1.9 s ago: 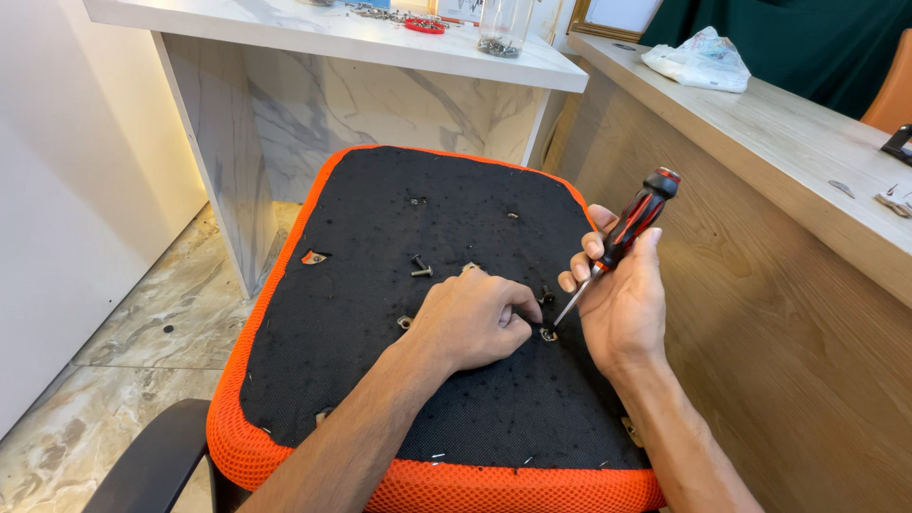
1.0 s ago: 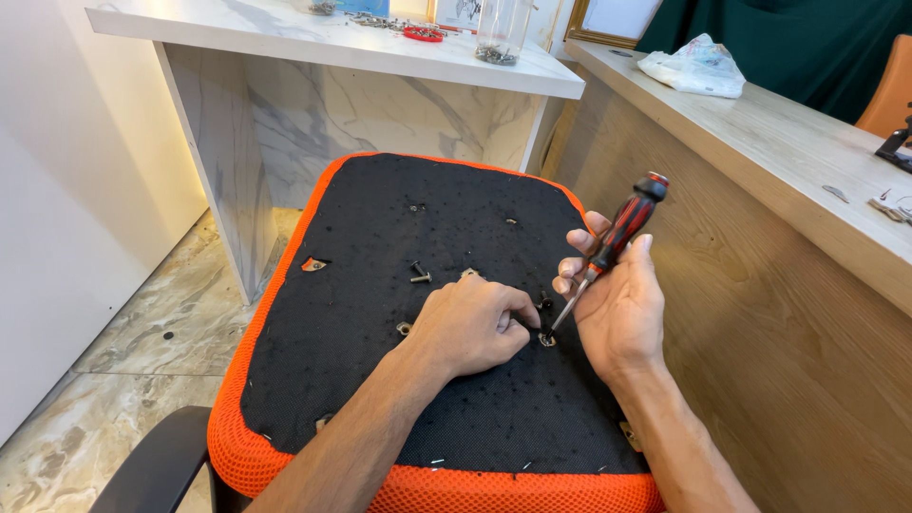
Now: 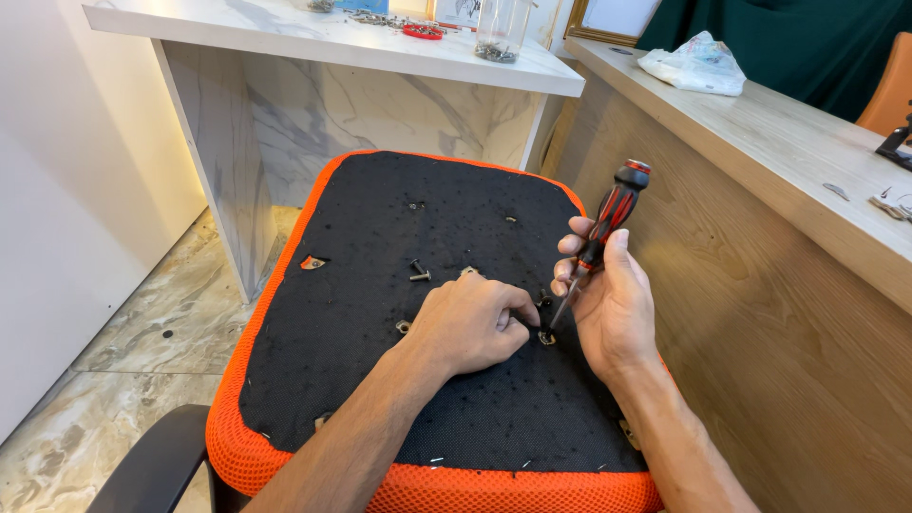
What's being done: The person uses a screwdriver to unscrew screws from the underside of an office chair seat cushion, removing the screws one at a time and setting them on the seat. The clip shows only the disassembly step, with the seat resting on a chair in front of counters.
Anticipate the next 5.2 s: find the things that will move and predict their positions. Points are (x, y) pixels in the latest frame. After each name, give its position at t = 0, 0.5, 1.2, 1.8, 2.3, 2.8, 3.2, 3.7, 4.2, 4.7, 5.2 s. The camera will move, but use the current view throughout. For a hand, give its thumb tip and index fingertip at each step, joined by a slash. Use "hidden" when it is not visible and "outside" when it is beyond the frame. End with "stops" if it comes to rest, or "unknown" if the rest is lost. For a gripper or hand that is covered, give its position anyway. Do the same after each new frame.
red and black screwdriver: (600, 238) (596, 238) (621, 244) (594, 239) stops

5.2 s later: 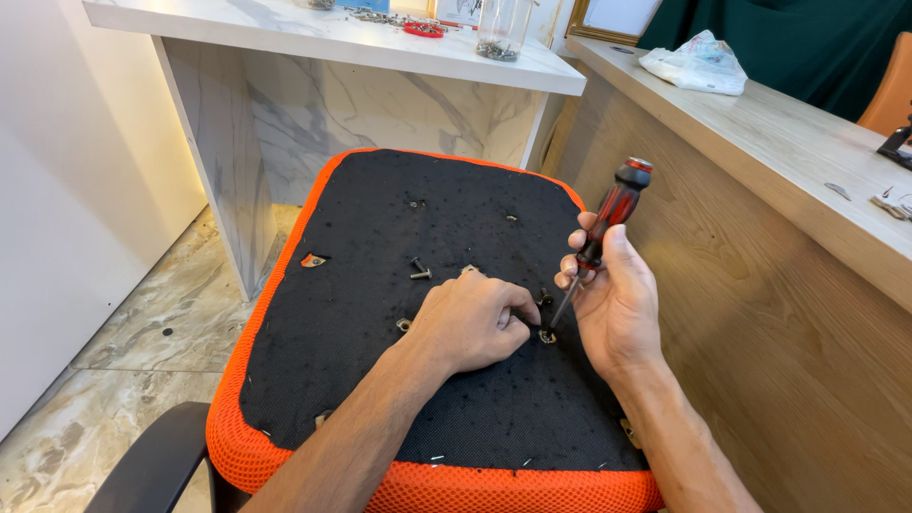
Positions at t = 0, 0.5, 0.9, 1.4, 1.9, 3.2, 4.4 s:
left hand: (511, 326)/(531, 325) (510, 325)/(529, 325) (509, 326)/(530, 326) (511, 327)/(530, 327) (509, 327)/(530, 326) (524, 324)/(515, 289) (523, 323)/(516, 291)
right hand: (623, 226)/(585, 217) (606, 228)/(585, 227) (628, 230)/(583, 220) (608, 232)/(574, 223) (605, 228)/(586, 228) (621, 231)/(584, 215) (621, 230)/(596, 230)

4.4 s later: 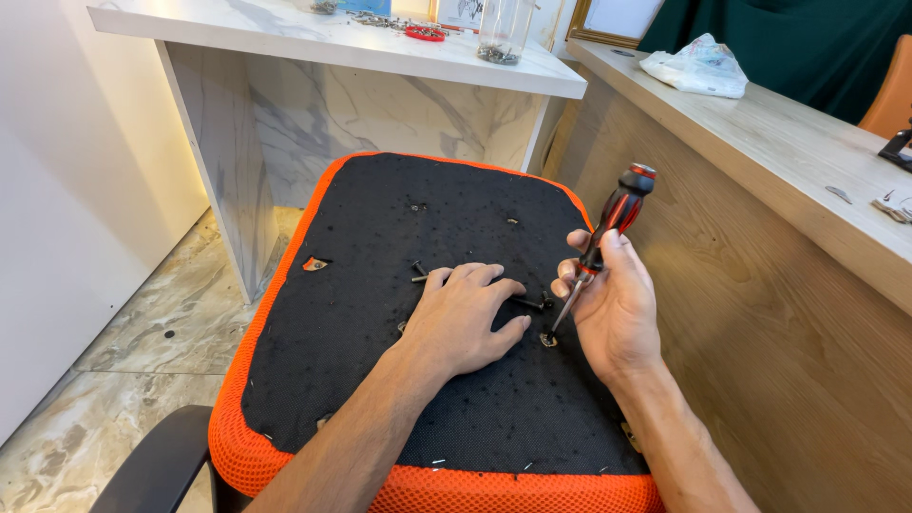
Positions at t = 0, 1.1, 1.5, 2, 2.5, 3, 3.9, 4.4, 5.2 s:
red and black screwdriver: (604, 242) (598, 239) (598, 241) (598, 241) (596, 240) (600, 241) (648, 291) stops
left hand: (523, 326)/(516, 293) (523, 326)/(518, 292) (523, 326)/(516, 292) (523, 327)/(516, 294) (523, 326)/(515, 294) (522, 327)/(515, 294) (507, 308)/(503, 273) (486, 291)/(487, 280) (502, 302)/(496, 299)
right hand: (620, 233)/(596, 233) (623, 231)/(576, 224) (636, 236)/(578, 225) (628, 232)/(578, 221) (632, 230)/(579, 219) (623, 231)/(585, 223) (667, 270)/(644, 273) (655, 267)/(635, 272) (653, 268)/(633, 275)

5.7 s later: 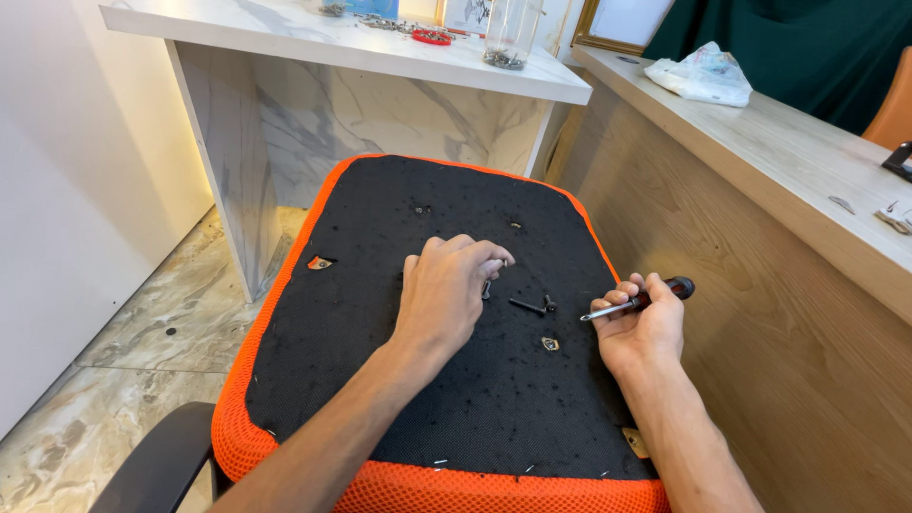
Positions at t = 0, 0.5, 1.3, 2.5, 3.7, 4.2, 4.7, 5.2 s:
red and black screwdriver: (646, 299) (646, 300) (644, 299) (506, 223) (512, 240) (496, 245) stops
small silver screw: hidden (387, 308) (408, 311) (419, 319) (412, 330) (413, 330) (417, 331) hidden
left hand: (490, 265)/(503, 267) (390, 320)/(393, 304) (413, 324)/(407, 314) (419, 335)/(417, 322) (400, 334)/(416, 310) (403, 334)/(415, 320) (404, 340)/(412, 324) (412, 339)/(416, 321)
right hand: (657, 277)/(638, 282) (657, 278)/(639, 282) (654, 275)/(636, 281) (512, 215)/(494, 198) (508, 241)/(511, 208) (483, 249)/(483, 212) stops

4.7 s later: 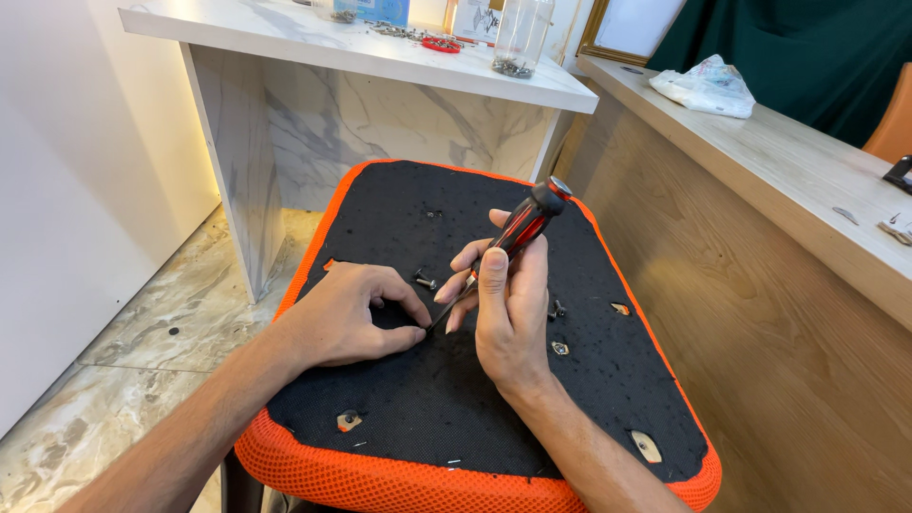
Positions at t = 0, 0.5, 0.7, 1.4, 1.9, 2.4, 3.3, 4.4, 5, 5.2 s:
red and black screwdriver: (506, 248) (507, 247) (506, 244) (415, 220) (414, 217) (426, 217) (469, 227) (467, 225) (467, 227) (460, 224)
left hand: (415, 341)/(423, 326) (423, 340)/(427, 323) (422, 337)/(426, 320) (417, 331)/(416, 300) (427, 334)/(425, 309) (430, 332)/(421, 321) (434, 335)/(429, 318) (397, 274)/(401, 249) (371, 276)/(408, 226) (413, 297)/(384, 198)
right hand: (496, 252)/(493, 217) (492, 253)/(494, 217) (492, 252)/(492, 215) (389, 219)/(392, 221) (410, 235)/(405, 228) (418, 232)/(422, 228) (497, 210)/(439, 208) (483, 217)/(455, 216) (485, 220)/(438, 208) (455, 221)/(446, 212)

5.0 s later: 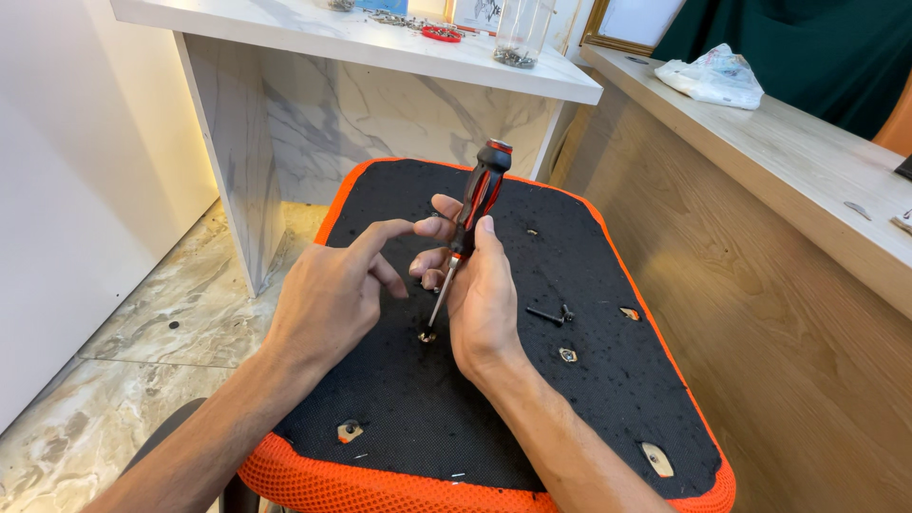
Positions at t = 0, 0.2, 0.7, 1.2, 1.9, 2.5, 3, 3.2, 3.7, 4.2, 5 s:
left hand: (369, 275)/(409, 223) (413, 298)/(384, 194) (413, 285)/(409, 231) (421, 305)/(415, 271) (416, 310)/(406, 285) (417, 310)/(412, 291) stops
right hand: (489, 218)/(440, 205) (458, 220)/(448, 210) (472, 216)/(439, 213) (461, 214)/(446, 208) (496, 219)/(445, 207) (481, 216)/(437, 207) (493, 212)/(439, 203) (458, 216)/(448, 219) (461, 217)/(438, 205) (479, 214)/(438, 213) (458, 217)/(444, 220)

